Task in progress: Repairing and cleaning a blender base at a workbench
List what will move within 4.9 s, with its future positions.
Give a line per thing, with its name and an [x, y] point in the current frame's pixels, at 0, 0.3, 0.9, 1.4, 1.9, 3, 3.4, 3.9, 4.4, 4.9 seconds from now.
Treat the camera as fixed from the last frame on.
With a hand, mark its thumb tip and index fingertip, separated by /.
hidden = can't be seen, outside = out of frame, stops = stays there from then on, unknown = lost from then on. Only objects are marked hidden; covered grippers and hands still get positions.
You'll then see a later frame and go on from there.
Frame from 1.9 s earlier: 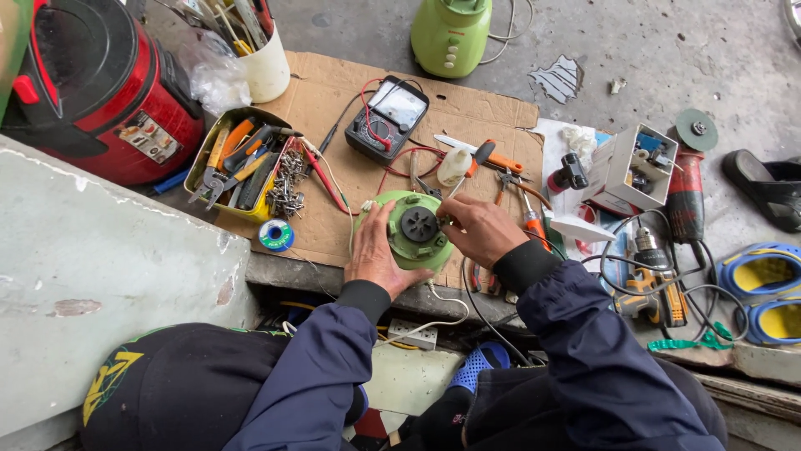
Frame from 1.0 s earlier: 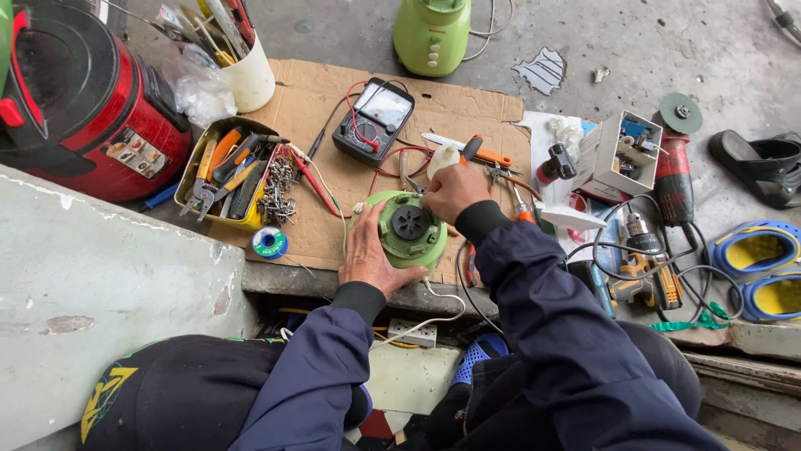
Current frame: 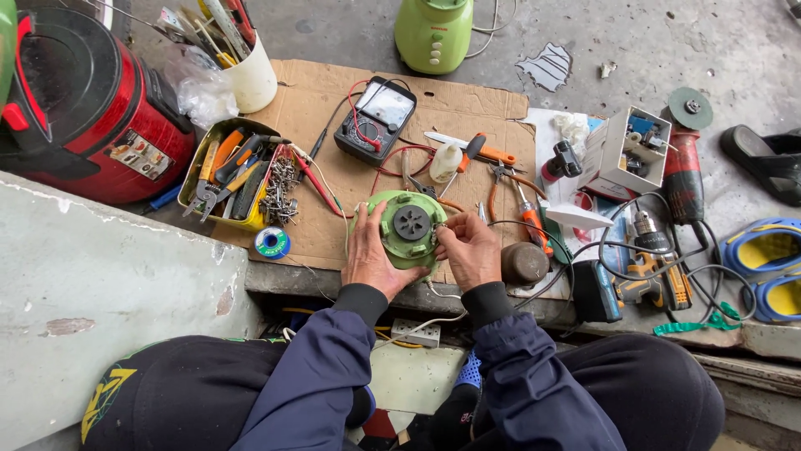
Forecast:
green blender base: [405, 229] [406, 230] [407, 229] [406, 227] [390, 233] [392, 238] [404, 237] [401, 234] stops
left hand: [430, 272]/[383, 202] [431, 271]/[383, 204] [430, 272]/[382, 204] [431, 269]/[382, 200] [383, 264]/[375, 249] [393, 247]/[384, 241] [389, 240]/[382, 239] [376, 238]/[372, 234] [369, 228]/[363, 220] [369, 242]/[364, 236]
right hand: [439, 230]/[443, 226] [435, 234]/[439, 232] [429, 248]/[434, 242] [432, 250]/[432, 243] [392, 250]/[394, 249] [440, 221]/[441, 201] [436, 224]/[437, 214] [425, 236]/[434, 227] stops

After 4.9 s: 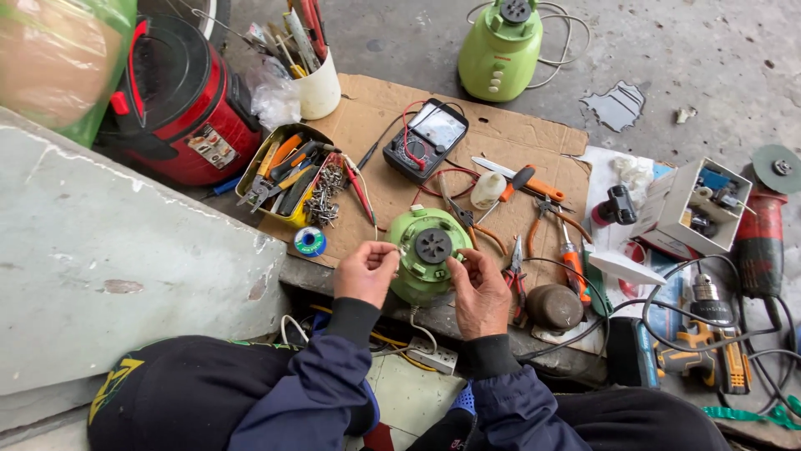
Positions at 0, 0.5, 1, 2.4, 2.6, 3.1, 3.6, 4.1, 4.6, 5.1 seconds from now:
left hand: [396, 257]/[392, 250] [394, 244]/[402, 232] [412, 259]/[407, 251] [407, 250]/[412, 235] [403, 239]/[413, 227] [410, 238]/[414, 222] [414, 234]/[411, 231] [416, 220]/[416, 222] [417, 219]/[417, 224] [386, 231]/[387, 225]

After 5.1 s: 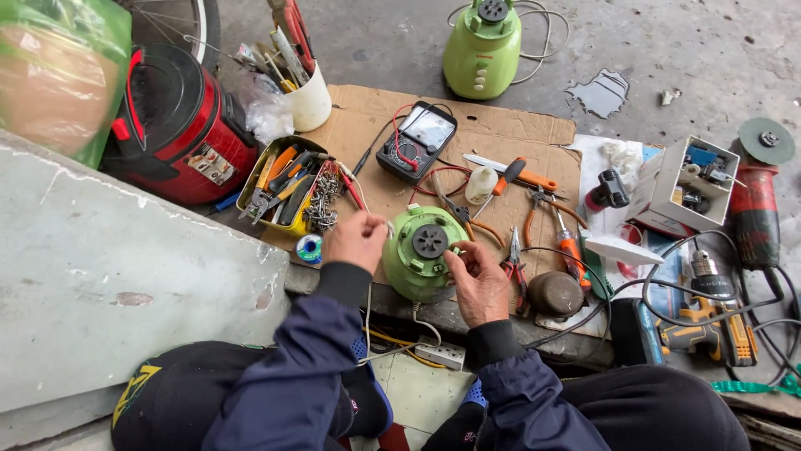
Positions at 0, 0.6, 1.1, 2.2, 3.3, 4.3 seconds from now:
left hand: [383, 231]/[383, 225] [398, 243]/[398, 238] [402, 244]/[399, 237] [398, 243]/[394, 232] [392, 221]/[396, 214] [388, 193]/[389, 187]

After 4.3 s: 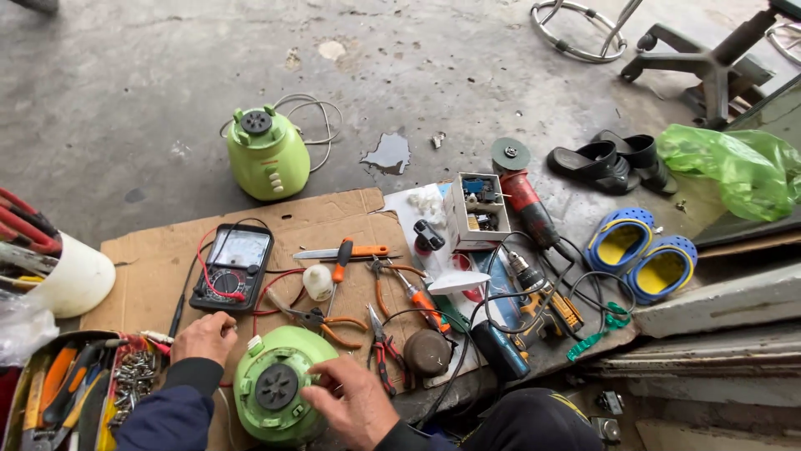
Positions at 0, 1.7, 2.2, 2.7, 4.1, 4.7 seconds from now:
green blender base: [285, 383] [289, 358] [293, 357] [300, 357] [288, 395] [288, 395]
white tissue: [456, 282] [456, 282] [456, 282] [443, 240] [353, 283] [346, 287]
right hand: [304, 393]/[309, 376] [569, 157]/[575, 169] [463, 199]/[463, 207] [451, 256]/[444, 244] [373, 285]/[388, 270] [371, 277]/[365, 246]

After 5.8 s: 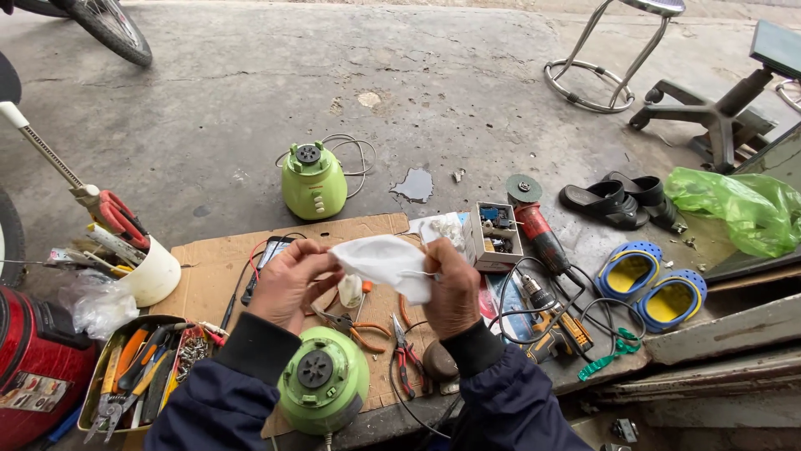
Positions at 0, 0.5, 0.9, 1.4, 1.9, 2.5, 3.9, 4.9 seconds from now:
white tissue: [382, 264] [370, 286] [320, 247] [318, 238] [296, 232] [285, 233] [288, 256] [388, 319]
left hand: [343, 258]/[324, 252] [367, 276]/[360, 277] [308, 238]/[312, 248] [309, 233]/[320, 244] [282, 223]/[294, 231] [273, 224]/[283, 228] [273, 230]/[278, 246] [389, 310]/[377, 299]
right hand: [414, 268]/[428, 273] [392, 271]/[406, 279] [383, 260]/[374, 288] [354, 252]/[350, 282] [326, 282]/[322, 291] [325, 279]/[323, 288] [361, 335]/[379, 361] [421, 314]/[413, 264]

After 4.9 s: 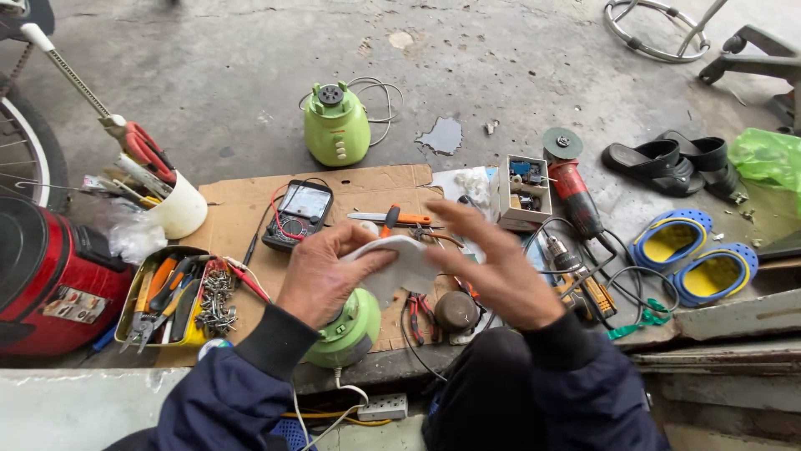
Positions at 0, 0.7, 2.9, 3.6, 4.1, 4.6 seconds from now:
green blender base: [342, 328] [342, 328] [330, 304] stops
white tissue: [394, 261] [346, 284] [453, 148] [364, 307] [360, 320] [362, 319]
left hand: [395, 251]/[384, 240] [320, 282]/[340, 267] [349, 323]/[297, 304] [351, 338]/[293, 281] [353, 334]/[296, 286] [351, 337]/[301, 287]
right hand: [425, 255]/[423, 205] [369, 300]/[337, 273] [452, 149]/[451, 135] [359, 311]/[368, 298] [358, 320]/[362, 312] [353, 311]/[364, 302]

